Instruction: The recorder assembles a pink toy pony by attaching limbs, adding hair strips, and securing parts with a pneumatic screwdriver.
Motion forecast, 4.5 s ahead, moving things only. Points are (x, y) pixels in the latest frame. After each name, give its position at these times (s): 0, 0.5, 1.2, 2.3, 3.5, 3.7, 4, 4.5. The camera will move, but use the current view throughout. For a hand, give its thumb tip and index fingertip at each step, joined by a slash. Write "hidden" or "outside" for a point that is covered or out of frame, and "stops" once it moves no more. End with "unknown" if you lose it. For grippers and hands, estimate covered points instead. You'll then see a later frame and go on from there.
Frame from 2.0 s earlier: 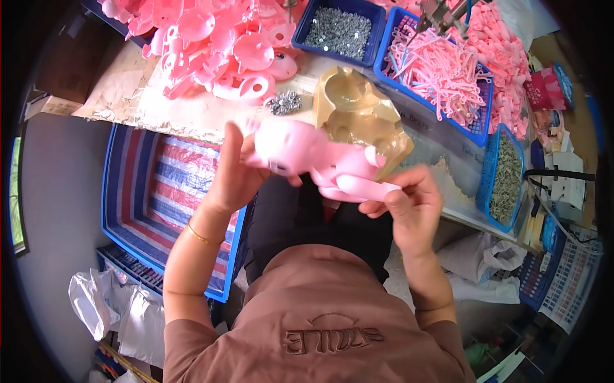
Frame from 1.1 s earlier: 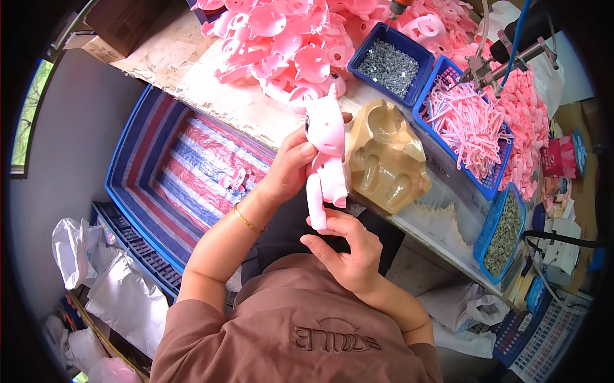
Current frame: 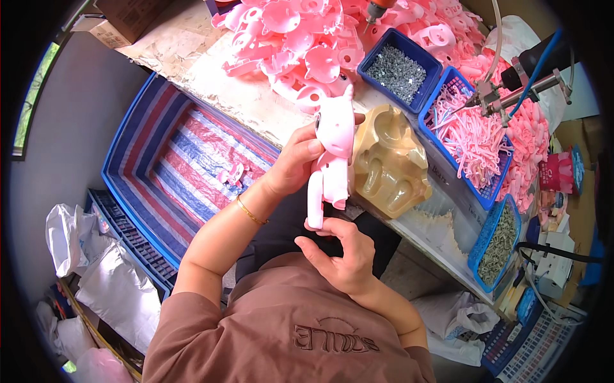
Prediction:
pink pony body half with attached leg: (333, 158) (326, 157) (331, 180) (378, 223) (378, 227) (377, 226) (377, 224) (382, 229)
left hand: (322, 142)/(353, 117) (307, 136)/(349, 123) (323, 149)/(366, 153) (343, 228)/(364, 207) (354, 233)/(366, 211) (354, 231)/(364, 206) (353, 230)/(360, 203) (354, 234)/(367, 212)
right hand: (299, 241)/(321, 221) (298, 242)/(315, 221) (337, 227)/(339, 196) (374, 251)/(370, 211) (377, 255)/(373, 206) (377, 255)/(373, 206) (377, 254)/(373, 204) (378, 262)/(373, 213)

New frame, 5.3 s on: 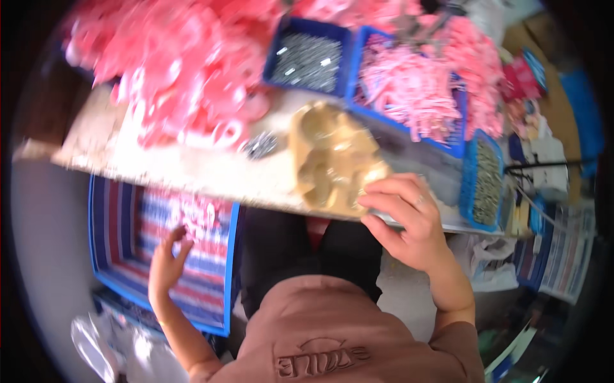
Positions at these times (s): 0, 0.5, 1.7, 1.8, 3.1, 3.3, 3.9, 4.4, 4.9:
pink pony leg piece: hidden hidden (332, 164) (328, 163) (323, 172) (317, 184) (298, 178) (363, 181) (357, 190)
pink pony leg piece: hidden hidden hidden hidden hidden hidden (325, 191) (331, 168) (324, 183)
left hand: (188, 246)/(180, 230) (321, 238)/(331, 231) (316, 179)/(321, 164) (312, 179)/(316, 163) (308, 192)/(313, 168) (308, 209)/(310, 185) (292, 207)/(295, 194) (359, 214)/(364, 190) (327, 192)/(325, 172)
right hand: (370, 217)/(369, 201) (458, 61)/(460, 53) (481, 81)/(487, 78) (481, 80)/(488, 77) (469, 120)/(476, 123) (491, 114)/(491, 115) (329, 194)/(318, 182) (377, 186)/(377, 171) (356, 204)/(353, 188)

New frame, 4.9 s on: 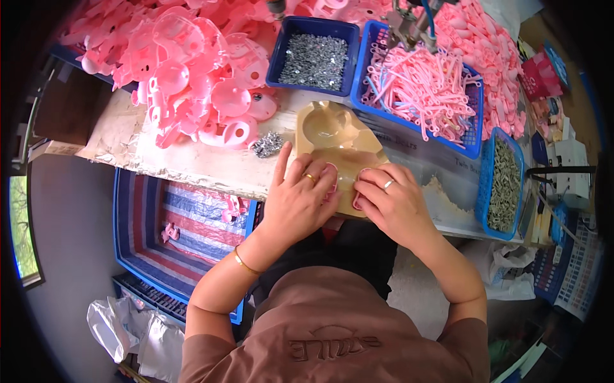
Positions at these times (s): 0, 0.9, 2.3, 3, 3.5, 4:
pink pony body half shell: (221, 108) (220, 96) (391, 145) (372, 147) (368, 143) (359, 154)
left hand: (334, 190)/(332, 171) (235, 122)/(236, 104) (325, 196)/(312, 133) (324, 196)/(316, 140) stops
right hand: (363, 203)/(359, 187) (367, 195)/(365, 188) (390, 188)/(395, 172) (377, 191)/(371, 176) (372, 184)/(365, 168) (372, 192)/(359, 178)

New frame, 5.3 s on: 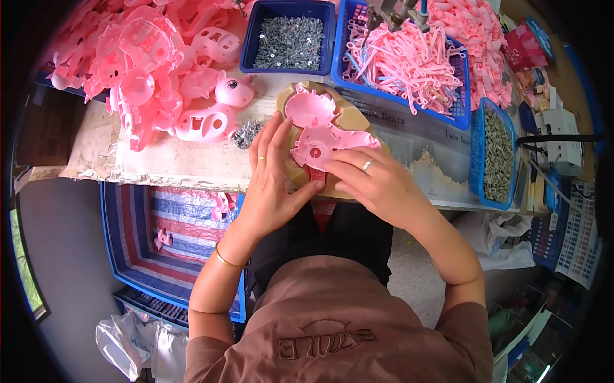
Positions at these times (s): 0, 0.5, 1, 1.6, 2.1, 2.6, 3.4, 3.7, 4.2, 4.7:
thin pink strip with ring end: hidden hidden hidden hidden (429, 82) (405, 168) (396, 171) (392, 166) (372, 167) (371, 168)
small gray connector piece: hidden hidden hidden hidden hidden hidden (497, 143) (442, 150) (399, 167) (395, 167)
left hand: (316, 183)/(291, 120) (320, 173)/(316, 122) (319, 170)/(317, 126) (316, 172)/(314, 130) (330, 161)/(334, 126) (393, 170)/(404, 152) (391, 177)/(393, 170) (393, 174)/(392, 167) (378, 170)/(371, 166) (374, 174)/(369, 171)
right hand: (346, 186)/(332, 166) (370, 174)/(370, 147) (366, 174)/(368, 151) (375, 162)/(377, 146) (433, 81)/(433, 72) (422, 181)/(422, 173) (499, 146)/(495, 136) (450, 153)/(441, 138) (401, 166)/(387, 154) (398, 168)/(383, 155)

